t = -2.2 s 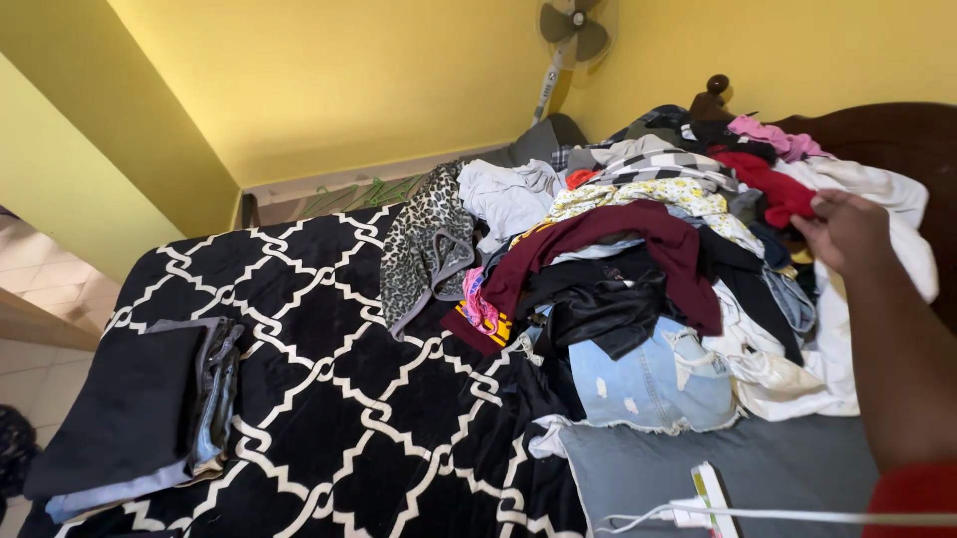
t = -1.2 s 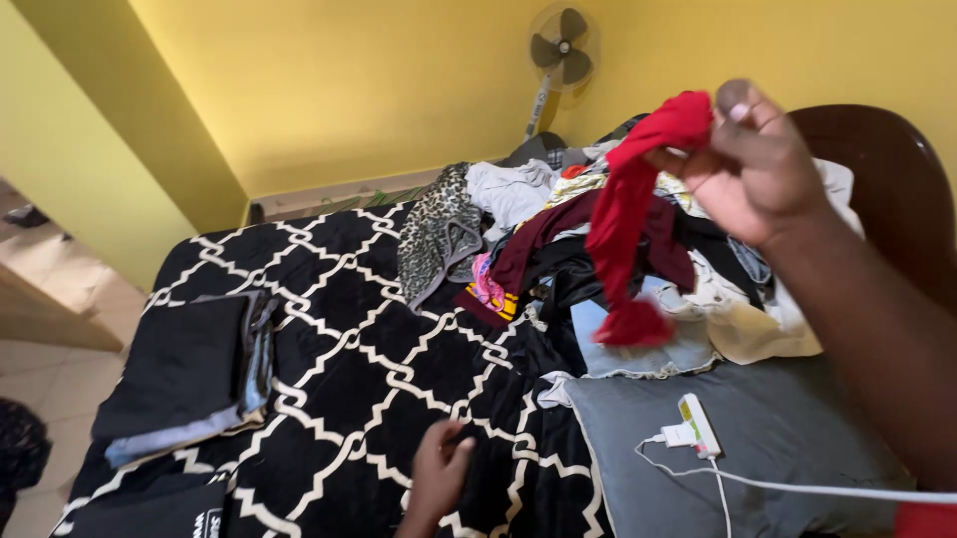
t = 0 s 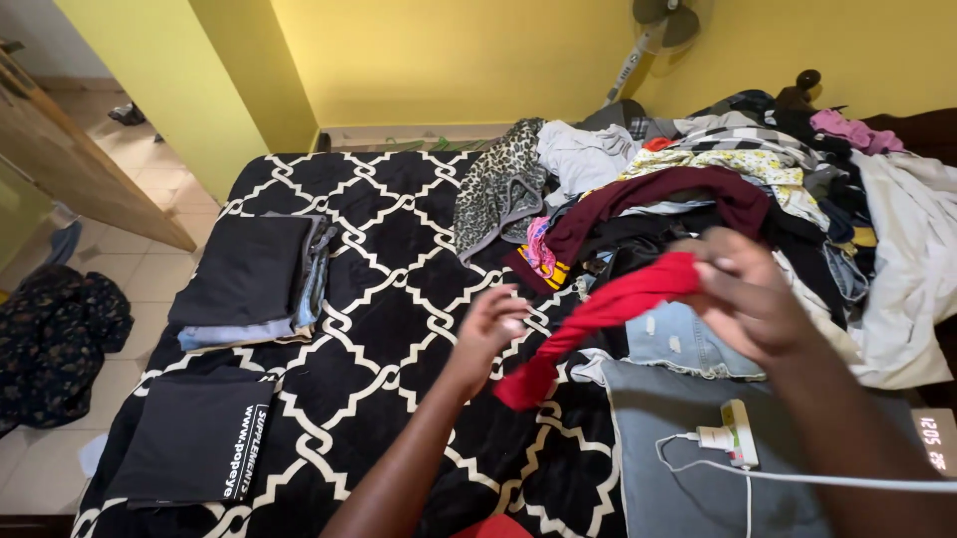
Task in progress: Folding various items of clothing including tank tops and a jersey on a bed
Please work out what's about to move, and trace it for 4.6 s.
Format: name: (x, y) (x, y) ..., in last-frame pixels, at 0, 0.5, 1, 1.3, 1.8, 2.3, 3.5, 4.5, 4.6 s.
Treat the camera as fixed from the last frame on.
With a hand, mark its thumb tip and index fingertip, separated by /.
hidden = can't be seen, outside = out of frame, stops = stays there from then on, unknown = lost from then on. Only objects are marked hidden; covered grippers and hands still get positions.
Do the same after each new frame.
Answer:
red cloth garment: (601, 311) (570, 305) (514, 300) (535, 356) (524, 353) (540, 343) (513, 301) (446, 294) (448, 306)
left hand: (517, 328)/(508, 290) (568, 300)/(563, 300) (528, 309)/(531, 288) (539, 340)/(547, 310) (512, 341)/(520, 301) (518, 343)/(506, 289) (522, 226)/(507, 245) (421, 163)/(430, 169) (420, 156)/(424, 162)
right hand: (696, 273)/(719, 273) (687, 249)/(698, 234) (614, 495)/(607, 495) (575, 328)/(561, 313) (555, 333)/(532, 319) (579, 284)/(566, 281) (537, 240)/(529, 228) (473, 461)/(467, 427) (481, 473)/(472, 448)

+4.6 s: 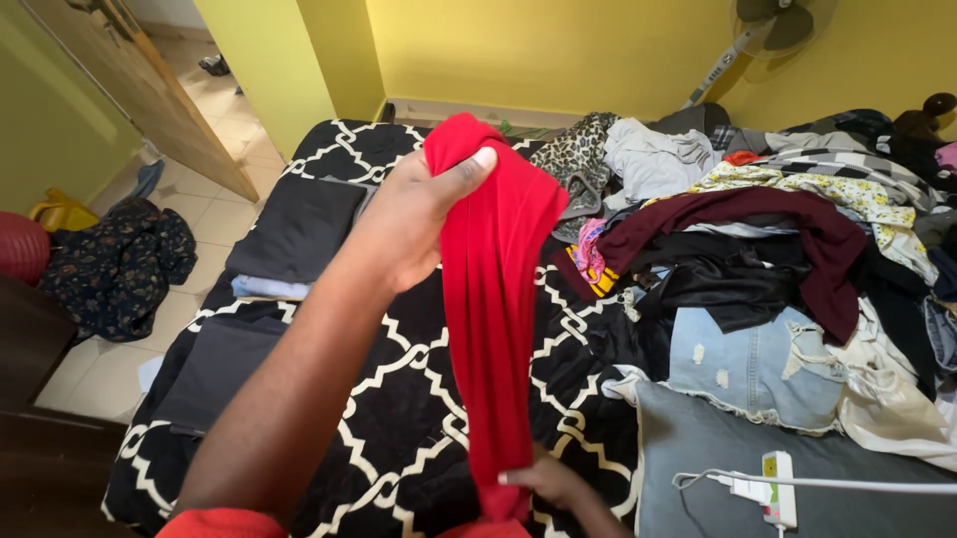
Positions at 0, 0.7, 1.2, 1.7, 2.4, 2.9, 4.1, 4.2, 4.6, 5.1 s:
red cloth garment: (493, 306) (507, 347) (509, 348) (508, 348) (506, 374) (505, 356) (507, 330) (506, 334) (511, 337) (505, 419)
left hand: (495, 153)/(498, 159) (479, 401)/(476, 409) (497, 427)/(482, 426) (485, 447)/(485, 441) (478, 498)/(475, 494) (476, 425)/(471, 414) (486, 389)/(482, 393) (483, 388)/(473, 388) (501, 404)/(494, 409) (483, 484)/(473, 499)
right hand: (500, 477)/(494, 448) (532, 432)/(534, 425) (536, 433)/(536, 424) (536, 435)/(535, 430) (538, 484)/(533, 480) (548, 439)/(546, 438) (520, 400)/(537, 396) (519, 397)/(535, 395) (529, 400)/(538, 400) (539, 492)/(553, 494)

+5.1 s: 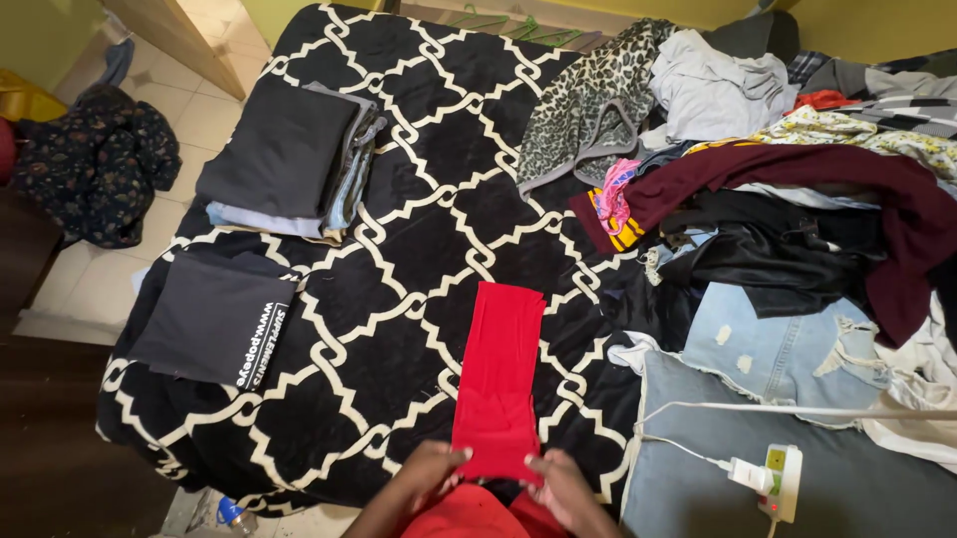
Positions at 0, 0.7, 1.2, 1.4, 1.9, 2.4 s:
red cloth garment: (499, 381) (508, 322) (512, 313) (513, 317) (488, 350) (376, 293)
left hand: (470, 447)/(458, 463) (485, 333)/(471, 334) (503, 314)/(500, 312) (501, 324)/(504, 310) (472, 364)/(479, 333) (355, 311)/(362, 277)
right hand: (527, 456)/(541, 459) (532, 343)/(552, 348) (524, 343)/(529, 335) (528, 343)/(532, 336) (521, 381)/(521, 380) (518, 404)/(511, 401)

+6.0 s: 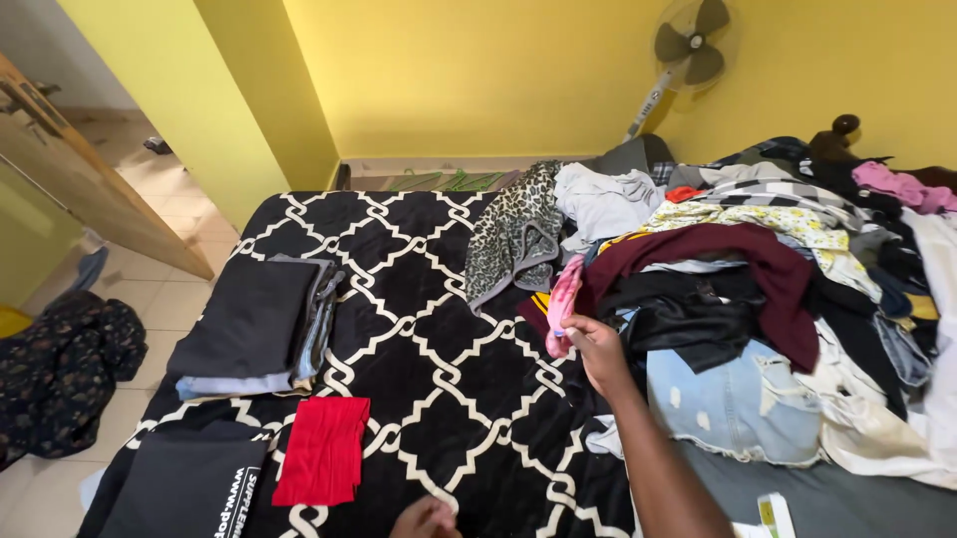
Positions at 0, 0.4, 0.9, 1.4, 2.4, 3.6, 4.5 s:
pink MOVE ME tank top: (564, 305) (507, 443) (456, 458) (459, 483) (404, 501) (473, 471) (439, 530)
left hand: (448, 509)/(447, 516) (482, 449)/(464, 394) (448, 389)/(460, 376) (449, 490)/(455, 489) (387, 455)/(414, 467) (387, 425)/(400, 398) (328, 412)/(300, 368)
right hand: (566, 329)/(562, 325) (547, 343)/(545, 339) (525, 372)/(514, 373) (463, 404)/(448, 398) (446, 455)/(444, 447) (579, 337)/(563, 329) (591, 358)/(609, 315)

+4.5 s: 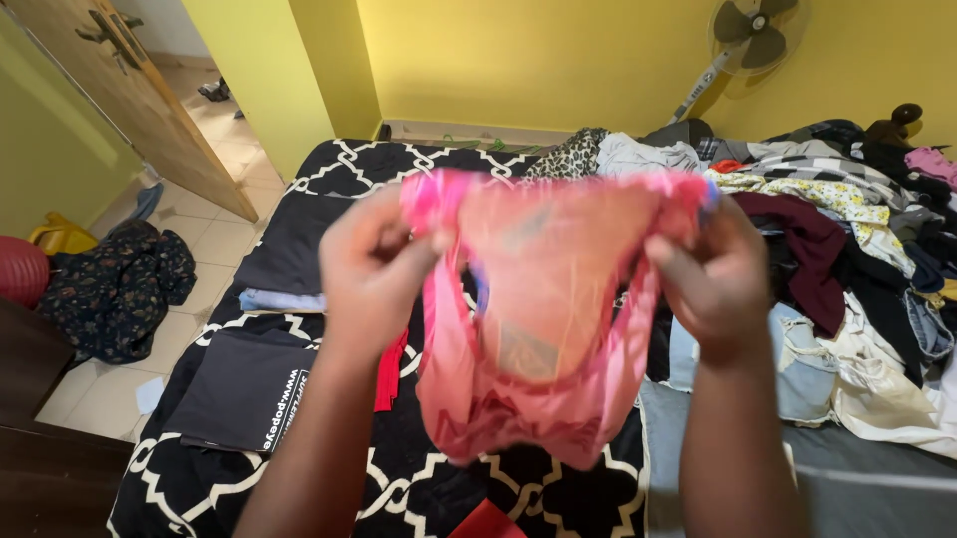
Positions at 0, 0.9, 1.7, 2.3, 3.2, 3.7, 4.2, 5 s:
pink MOVE ME tank top: (538, 321) (518, 412) (513, 385) (517, 387) (518, 388) (515, 398) (515, 392) (514, 422)
left hand: (459, 232)/(443, 195) (466, 514)/(442, 462) (482, 488)/(468, 451) (469, 457)/(463, 438) (438, 443)/(436, 438) (441, 468)/(436, 451) (425, 458)/(423, 456) (415, 511)/(418, 512)
right hand: (650, 245)/(670, 210) (579, 505)/(595, 489) (583, 428)/(578, 432) (612, 439)/(605, 440) (612, 459)/(610, 451) (589, 455)/(603, 446) (604, 450)/(603, 448) (626, 537)/(635, 531)

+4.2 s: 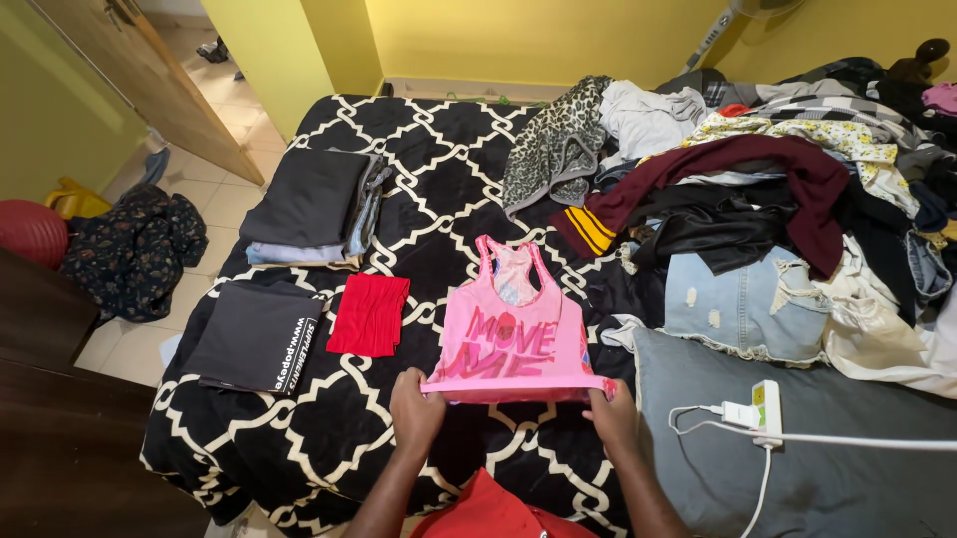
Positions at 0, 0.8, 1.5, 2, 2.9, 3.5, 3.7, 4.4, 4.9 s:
pink MOVE ME tank top: (511, 335) (513, 365) (513, 381) (511, 374) (518, 359) (521, 289) (517, 279) (499, 287) (515, 323)
left hand: (426, 393)/(425, 391) (418, 441)/(421, 442) (422, 487)/(422, 492) (431, 370)/(428, 360) (442, 305)/(450, 305) (413, 272)/(418, 269) (399, 270)/(399, 265) (365, 245)/(369, 237) (509, 264)/(522, 256)
right hand: (593, 384)/(594, 384) (614, 466)/(623, 459) (607, 474)/(599, 486) (570, 377)/(569, 375) (615, 327)/(602, 330) (651, 275)/(645, 280) (661, 269)/(655, 269) (623, 301)/(623, 292) (523, 270)/(510, 257)

